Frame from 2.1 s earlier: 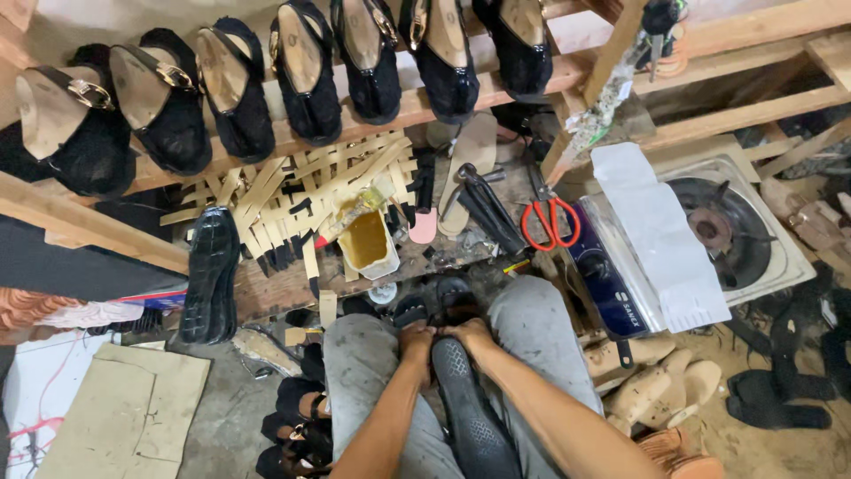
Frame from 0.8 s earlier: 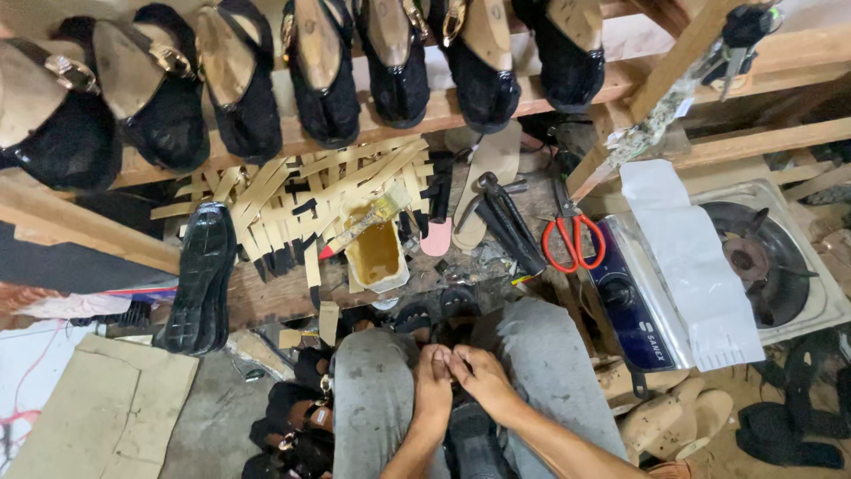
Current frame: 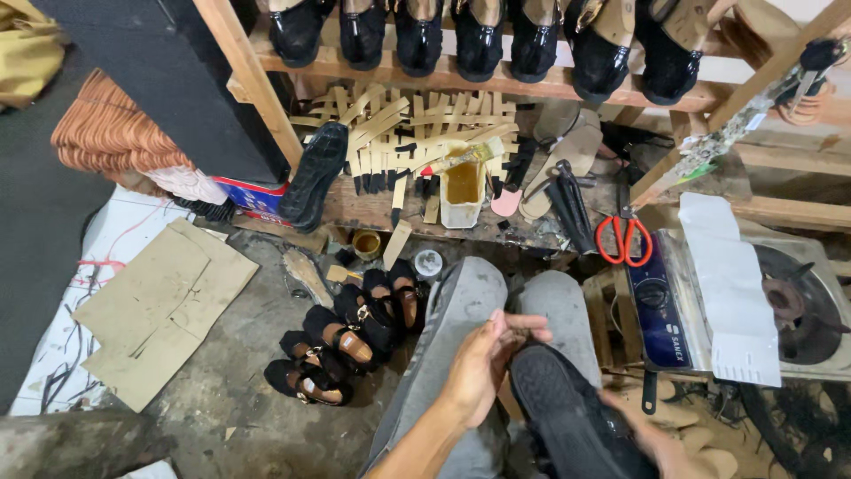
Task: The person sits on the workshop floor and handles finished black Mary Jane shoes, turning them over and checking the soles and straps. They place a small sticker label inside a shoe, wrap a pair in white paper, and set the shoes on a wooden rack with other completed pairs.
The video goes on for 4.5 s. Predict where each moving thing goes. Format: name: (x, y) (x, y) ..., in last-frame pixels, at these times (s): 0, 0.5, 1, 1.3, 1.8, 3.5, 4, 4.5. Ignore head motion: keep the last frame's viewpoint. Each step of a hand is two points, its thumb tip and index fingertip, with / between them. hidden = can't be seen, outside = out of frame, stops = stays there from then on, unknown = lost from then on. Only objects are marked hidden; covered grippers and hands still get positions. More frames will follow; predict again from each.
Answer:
black Mary Jane shoe with gold buckle: (572, 415) (483, 333) (454, 308) (497, 296) (597, 195) (590, 196) stops
wooden shoe last: hidden (536, 423) (536, 423) (536, 423) (542, 403) hidden hidden hidden
left hand: (500, 317)/(536, 324) (436, 329)/(480, 318) (408, 301)/(466, 300) (452, 312)/(477, 296) (517, 389)/(519, 353) unknown
right hand: (588, 457)/(581, 382) (537, 318)/(550, 273) (488, 432)/(509, 376) (509, 387)/(528, 366) (578, 245)/(617, 216) unknown

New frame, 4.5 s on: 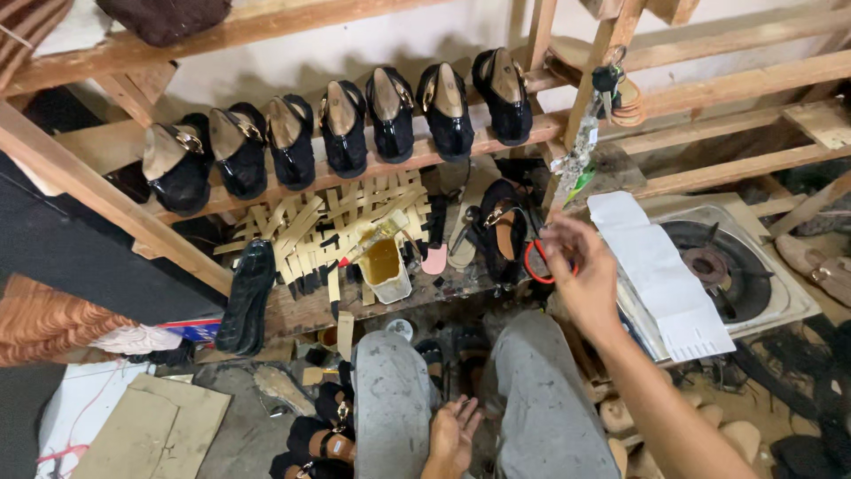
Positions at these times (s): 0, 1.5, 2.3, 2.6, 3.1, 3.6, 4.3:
black Mary Jane shoe with gold buckle: (291, 144) (291, 144) (273, 141) (325, 294) (512, 430) (525, 428) (513, 450)
wooden shoe last: (283, 124) (283, 124) (248, 133) (287, 289) hidden hidden hidden
left hand: (454, 397)/(461, 389) (473, 400)/(476, 401) (234, 142)/(245, 139) (241, 353)/(273, 320) (407, 393)/(415, 378) (449, 387)/(463, 378) (458, 385)/(473, 388)
right hand: (551, 249)/(557, 219) (513, 153)/(548, 107) (537, 371)/(536, 353) (551, 392)/(588, 345) (525, 455)/(524, 405) (542, 420)/(523, 450) (520, 431)/(523, 410)

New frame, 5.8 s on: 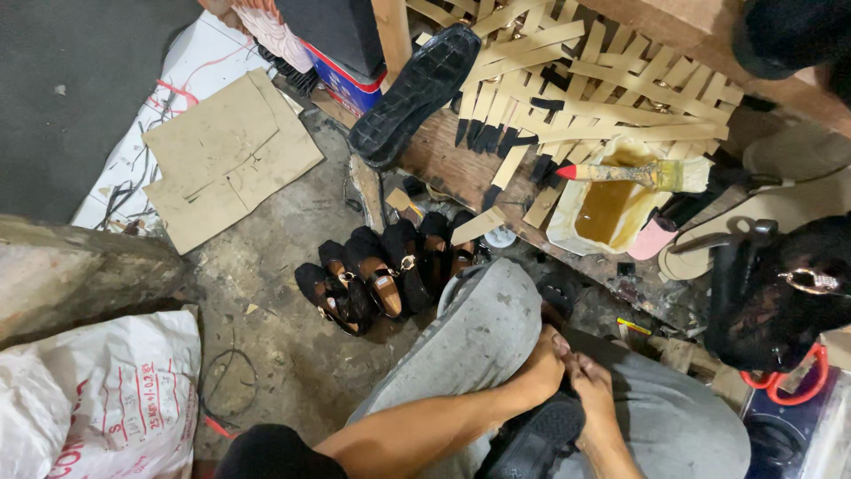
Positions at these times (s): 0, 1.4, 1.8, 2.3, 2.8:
black Mary Jane shoe with gold buckle: (539, 436) outside (593, 400) outside (769, 366)
wooden shoe last: hidden hidden hidden outside (502, 426)
left hand: (561, 345)/(564, 346) (558, 432)/(612, 432) (552, 403)/(562, 337) (547, 469)/(565, 411) (518, 368)/(526, 363)
right hand: (568, 357)/(556, 358) outside outside outside (672, 461)/(705, 470)

